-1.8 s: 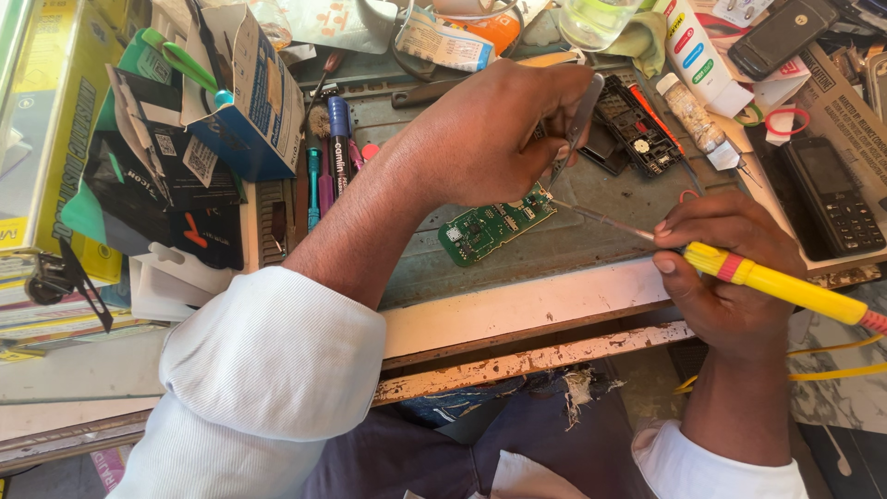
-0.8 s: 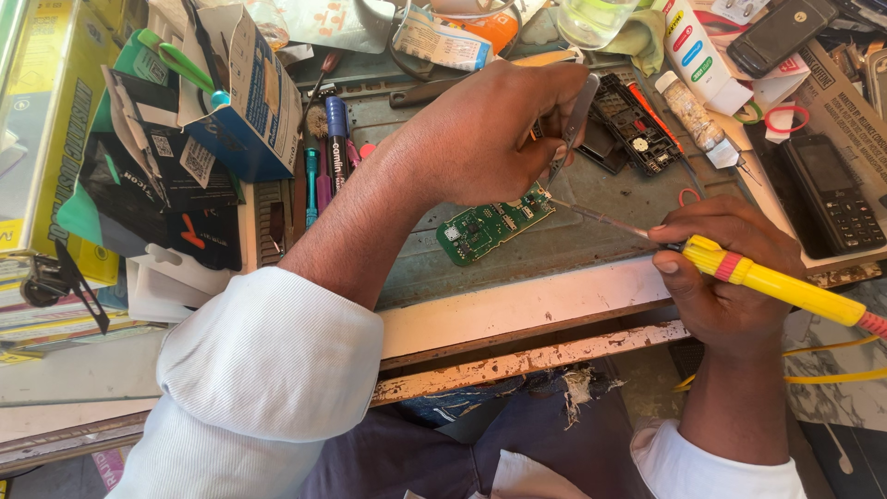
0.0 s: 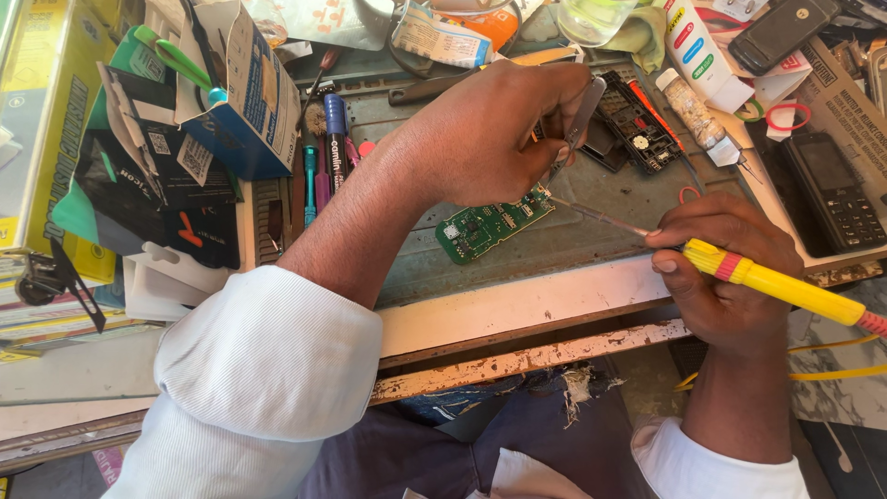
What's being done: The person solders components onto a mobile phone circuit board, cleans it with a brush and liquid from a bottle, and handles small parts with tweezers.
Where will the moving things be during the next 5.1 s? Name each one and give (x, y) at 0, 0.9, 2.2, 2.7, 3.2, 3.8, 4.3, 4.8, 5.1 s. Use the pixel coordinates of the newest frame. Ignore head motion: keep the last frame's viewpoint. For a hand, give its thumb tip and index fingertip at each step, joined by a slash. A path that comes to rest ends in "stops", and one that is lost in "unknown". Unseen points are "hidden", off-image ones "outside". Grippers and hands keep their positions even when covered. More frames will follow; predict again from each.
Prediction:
yellow soldering iron: (755, 276) (765, 253) (760, 265) (756, 269) (750, 268) (808, 245) (817, 216) (822, 225) (809, 230)
green phone circuit board: (495, 223) (495, 223) (495, 223) (495, 223) (495, 223) (518, 225) (516, 225) (505, 227) (519, 234)
metal tweezers: (574, 132) (570, 127) (573, 120) (513, 143) (496, 169) hidden hidden hidden hidden
left hand: (549, 148)/(566, 128) (544, 142)/(563, 124) (555, 139)/(569, 111) (493, 168)/(480, 146) (467, 153)/(478, 135) (506, 246)/(505, 204) (509, 260)/(510, 202) (477, 204)/(487, 198) (505, 230)/(508, 211)
right hand: (650, 253)/(662, 234) (672, 249)/(699, 211) (666, 238)/(685, 228) (669, 240)/(688, 221) (664, 243)/(680, 230) (736, 218)/(773, 194) (761, 195)/(785, 164) (773, 198)/(774, 178) (754, 204)/(759, 189)

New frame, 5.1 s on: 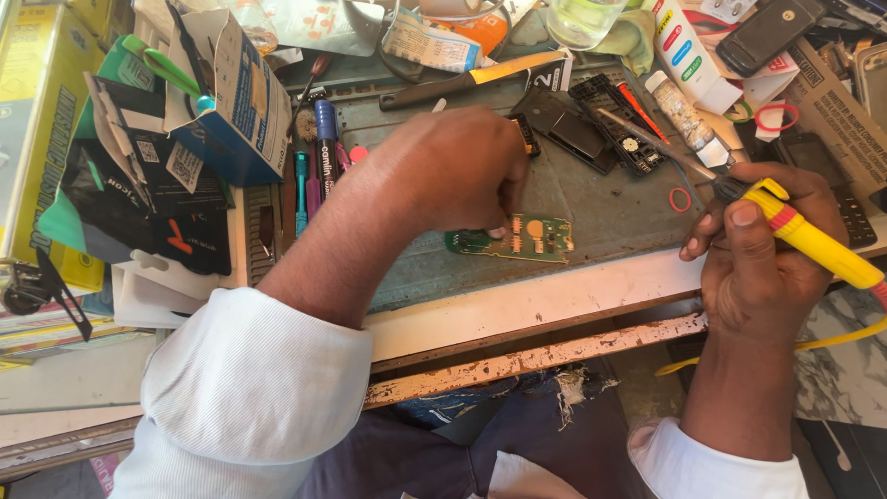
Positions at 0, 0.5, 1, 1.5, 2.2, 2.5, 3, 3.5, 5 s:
yellow soldering iron: (797, 230) (806, 231) (829, 230) (836, 272) (780, 295) (783, 298) (786, 300) (794, 303) (782, 288)
green phone circuit board: (510, 237) (525, 227) (543, 211) (530, 214) (547, 215) (546, 220) (511, 236) stops
left hand: (497, 233)/(500, 214) (506, 250)/(522, 199) (535, 245)/(511, 189) (527, 221)/(514, 182) (551, 239)/(534, 185) (562, 237)/(589, 179) (539, 222)/(507, 160) (526, 206)/(480, 166) (526, 210)/(477, 169)
right hand: (743, 205)/(747, 190) (745, 202)/(766, 175) (780, 211)/(780, 195) (801, 268)/(765, 253) (711, 290)/(702, 260) (715, 287)/(706, 265) (716, 285)/(710, 264) (724, 285)/(718, 267) (707, 275)/(707, 263)

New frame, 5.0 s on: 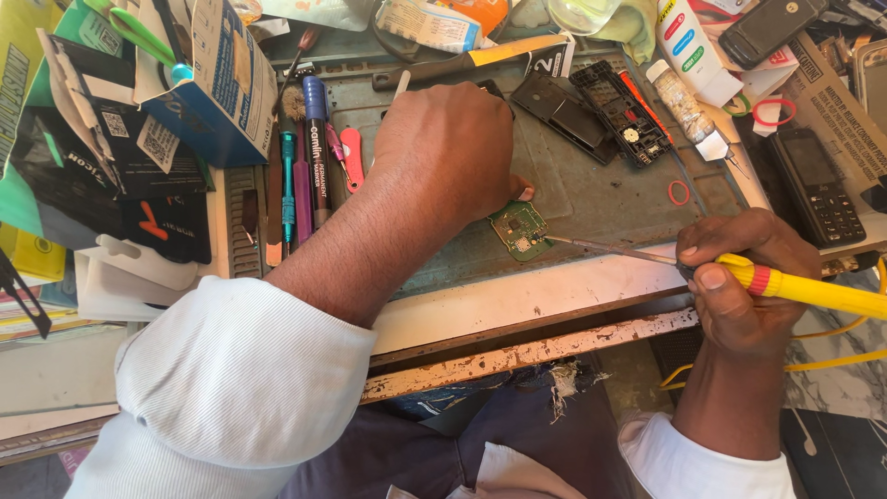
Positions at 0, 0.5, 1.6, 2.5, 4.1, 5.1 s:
left hand: (523, 200)/(473, 156) (525, 199)/(472, 159) (522, 197)/(473, 156) (541, 238)/(469, 177) unknown

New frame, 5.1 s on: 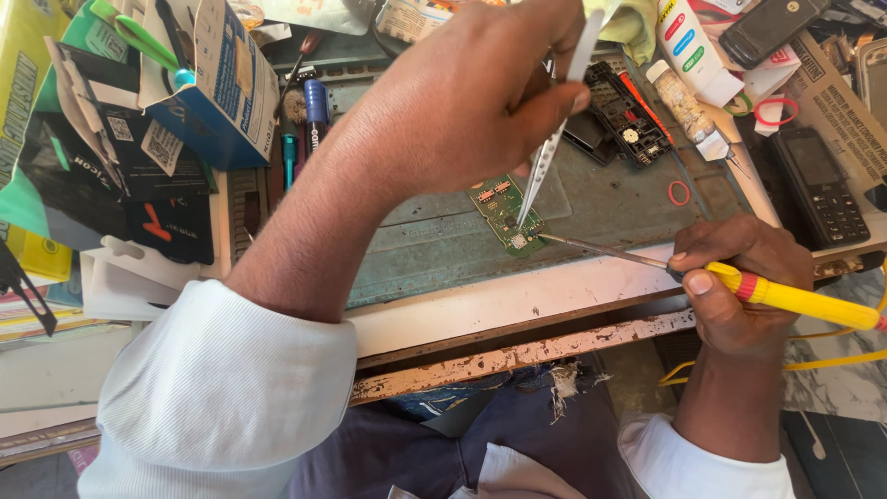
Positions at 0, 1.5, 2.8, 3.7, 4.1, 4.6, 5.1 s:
perforated metal tweezers: (557, 122) (573, 146) (568, 154) stops
left hand: (575, 96)/(554, 57) (582, 119)/(590, 103) (583, 135)/(588, 118) (576, 132)/(582, 118) (578, 136)/(588, 119) (575, 136)/(584, 124) (578, 139)/(587, 126)
right hand: (691, 271)/(690, 265) (692, 271)/(692, 260) (692, 270)/(691, 259) (694, 279)/(692, 266) (692, 281)/(693, 267) (678, 282)/(684, 270) (677, 282)/(682, 270)

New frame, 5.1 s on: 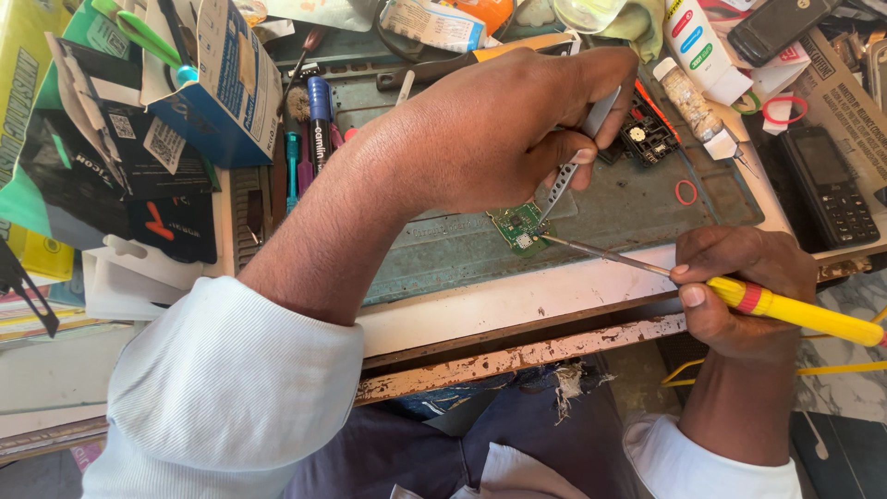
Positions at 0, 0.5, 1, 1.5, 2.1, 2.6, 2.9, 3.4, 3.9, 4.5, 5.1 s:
right hand: (684, 282)/(689, 269) (683, 279)/(689, 267) (683, 275)/(689, 266) (685, 277)/(692, 265) (686, 276)/(692, 264) (690, 275)/(695, 264) (701, 278)/(703, 264) (690, 277)/(694, 267) (689, 272)/(695, 263) (695, 280)/(701, 267) (690, 280)/(696, 268)

